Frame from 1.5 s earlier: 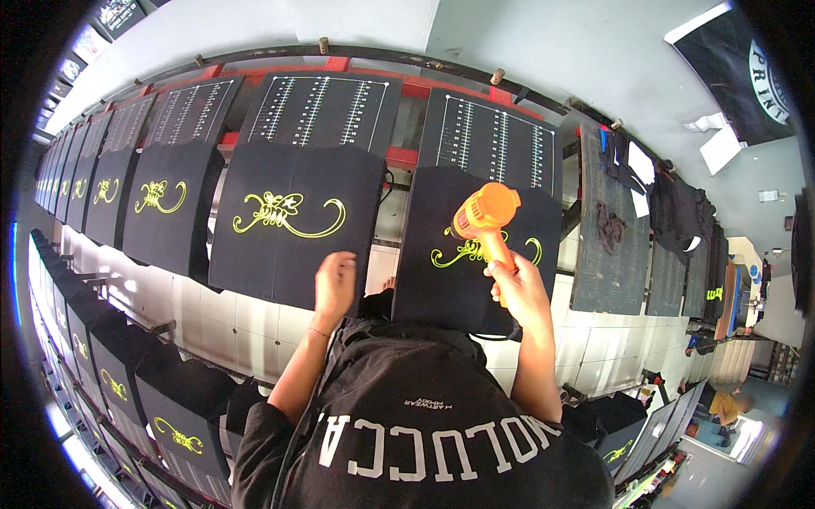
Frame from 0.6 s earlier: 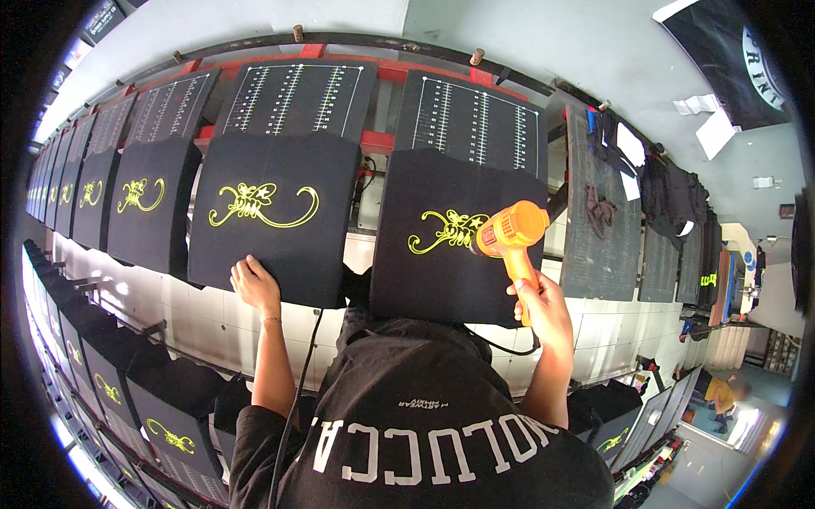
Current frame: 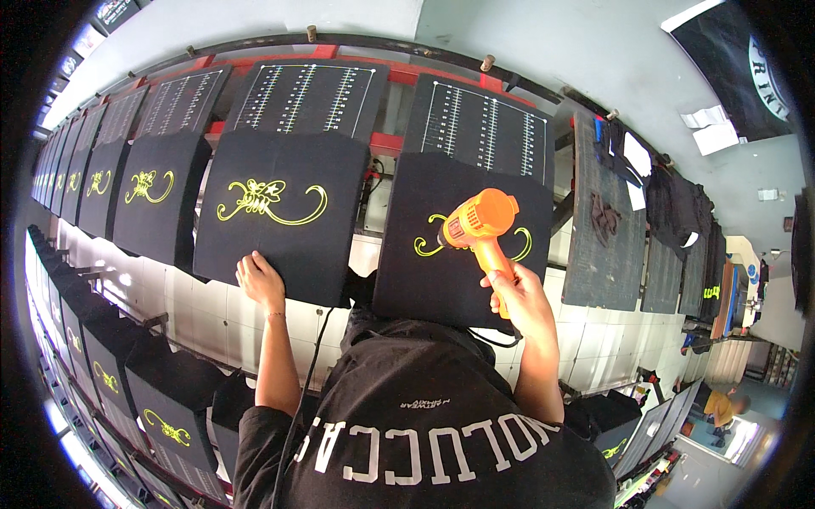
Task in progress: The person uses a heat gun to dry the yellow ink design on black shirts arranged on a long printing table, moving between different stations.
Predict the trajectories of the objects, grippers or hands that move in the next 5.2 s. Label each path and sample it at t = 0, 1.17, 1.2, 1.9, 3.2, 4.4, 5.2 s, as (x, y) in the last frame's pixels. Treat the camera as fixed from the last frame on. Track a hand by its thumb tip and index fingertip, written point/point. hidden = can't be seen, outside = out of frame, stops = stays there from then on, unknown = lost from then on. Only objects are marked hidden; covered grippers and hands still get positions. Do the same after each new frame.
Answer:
orange heat gun: (483, 232) (484, 240) (483, 242) (453, 249) (452, 244) (300, 174) (322, 175)
left hand: (255, 252)/(256, 260) (243, 250)/(224, 246) (239, 249)/(220, 245) (212, 236)/(195, 235) (436, 385)/(442, 370) (249, 353)/(274, 358) (253, 387)/(258, 379)
right hand: (490, 276)/(486, 267) (487, 285)/(483, 277) (485, 286)/(481, 278) (457, 298)/(457, 283) (457, 293)/(455, 282) (289, 216)/(299, 218) (311, 220)/(321, 217)

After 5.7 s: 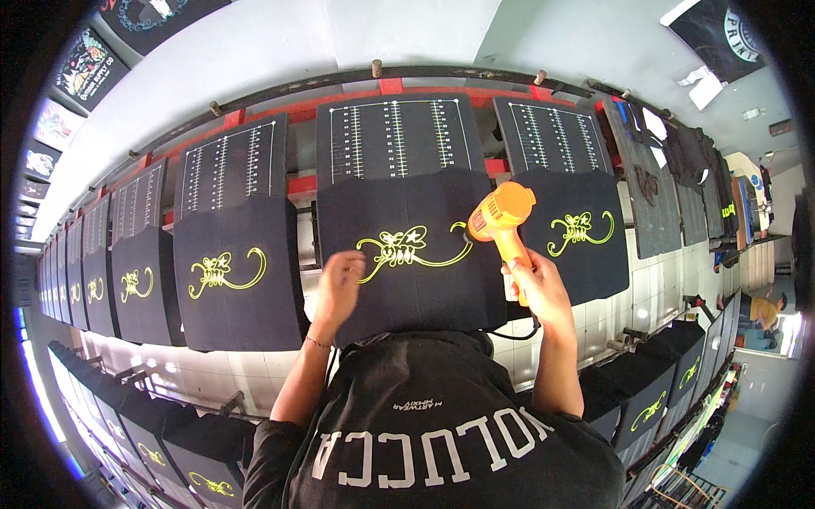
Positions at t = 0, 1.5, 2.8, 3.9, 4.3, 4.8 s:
orange heat gun: (503, 223) (498, 246) (451, 252) (428, 220) (437, 213) (436, 215)
left hand: (360, 266)/(359, 257) (326, 263)/(321, 264) (333, 287)/(338, 286) stops
right hand: (512, 264)/(506, 256) (507, 289)/(502, 281) (461, 296)/(460, 286) (438, 262)/(438, 255) (442, 252)/(445, 250) (444, 254)/(445, 251)

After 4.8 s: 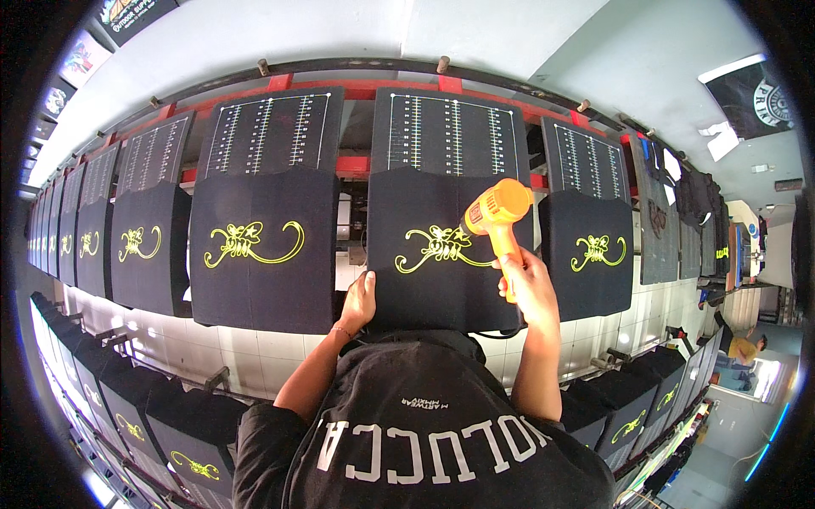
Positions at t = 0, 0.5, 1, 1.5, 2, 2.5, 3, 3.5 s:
orange heat gun: (499, 219) (501, 228) (495, 230) (479, 225) (458, 215) (496, 238) (493, 252) (487, 250)
left hand: (370, 273)/(373, 278) (369, 274)/(369, 278) (350, 293)/(347, 284) (247, 293)/(241, 288) (240, 293)/(223, 290) stops
right hand: (505, 256)/(500, 253) (507, 266)/(503, 261) (502, 272)/(495, 263) (484, 264)/(481, 255) (467, 258)/(464, 252) (502, 278)/(497, 272) (499, 294)/(496, 283) (494, 292)/(490, 280)

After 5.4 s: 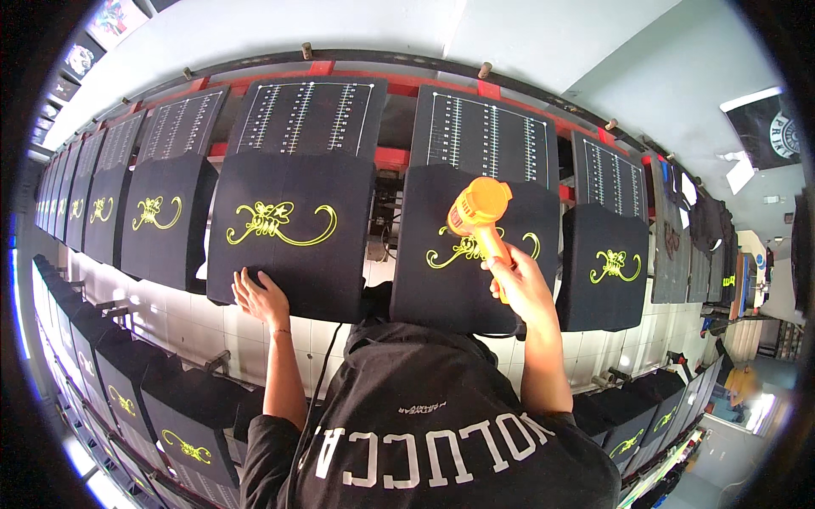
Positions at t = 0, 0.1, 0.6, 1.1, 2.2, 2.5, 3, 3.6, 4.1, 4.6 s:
orange heat gun: (483, 218) (479, 217) (471, 219) (494, 231) (504, 253) (490, 251) (475, 261) (458, 254) (459, 245) (453, 244)
left hand: (259, 273)/(242, 269) (259, 274)/(243, 269) (260, 274)/(244, 269) (260, 274)/(242, 269) (222, 254)/(205, 253) unknown
right hand: (490, 261)/(485, 250) (489, 259)/(484, 249) (480, 263)/(477, 253) (503, 273)/(500, 262) (504, 294)/(501, 283) (489, 293)/(490, 278) (479, 306)/(479, 291) (466, 299)/(463, 286) (467, 289)/(466, 271) (458, 288)/(456, 283)

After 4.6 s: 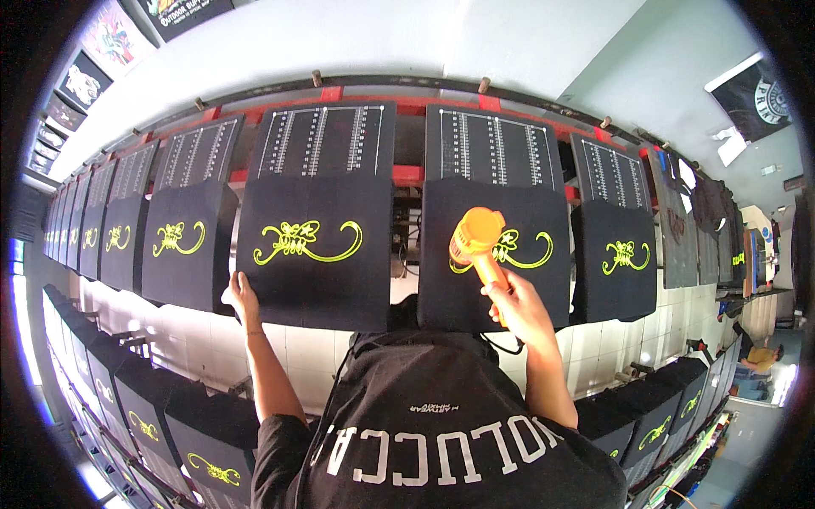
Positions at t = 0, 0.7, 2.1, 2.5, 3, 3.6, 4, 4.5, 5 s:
orange heat gun: (480, 247) (519, 224) (352, 212) (352, 214) (360, 208) (368, 220) (371, 230) (357, 242) (348, 246)
left hand: (240, 272)/(235, 270) outside (108, 362)/(115, 364) (191, 245)/(202, 240) (256, 238)/(259, 230) (256, 246)/(262, 247) stops
right hand: (488, 286)/(485, 282) (521, 259)/(516, 254) (344, 252)/(351, 248) (343, 253)/(354, 249) (349, 248)/(358, 243) (356, 259)/(365, 257) (360, 270)/(370, 266) (352, 281)/(360, 276) (342, 289)/(350, 282)

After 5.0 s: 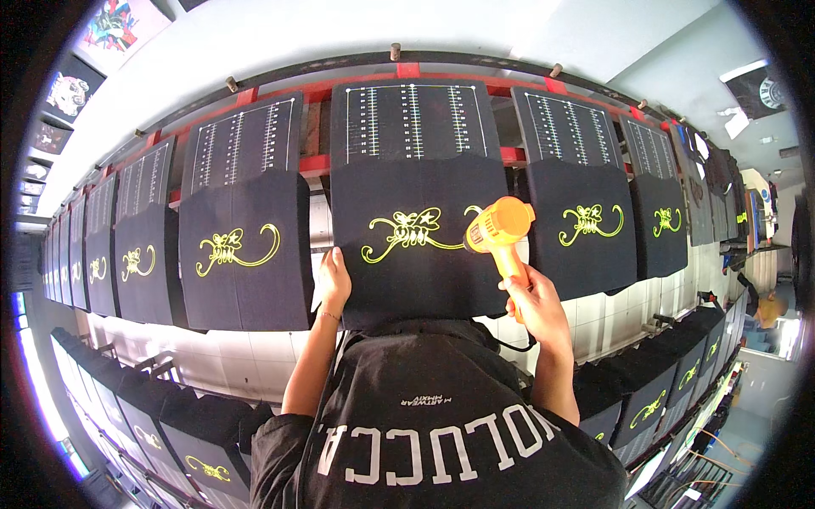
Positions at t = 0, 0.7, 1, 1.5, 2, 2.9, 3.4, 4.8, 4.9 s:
orange heat gun: (502, 237) (474, 237) (459, 230) (446, 229) (446, 206) (449, 196) (452, 205) (426, 222) (431, 210)
left hand: (336, 249)/(337, 251) (340, 275)/(338, 272) (342, 293)/(339, 297) (343, 266)/(337, 272) (345, 279)/(338, 283) (343, 255)/(336, 261) (344, 261)/(337, 267) (349, 275)/(342, 284) (350, 282)/(344, 289)
right hand: (511, 281)/(505, 272) (483, 281)/(482, 270) (470, 276)/(469, 264) (456, 272)/(456, 264) (452, 250)/(454, 241) (458, 234)/(460, 229) (462, 246)/(462, 241) (438, 265)/(439, 254) (437, 256)/(439, 246)

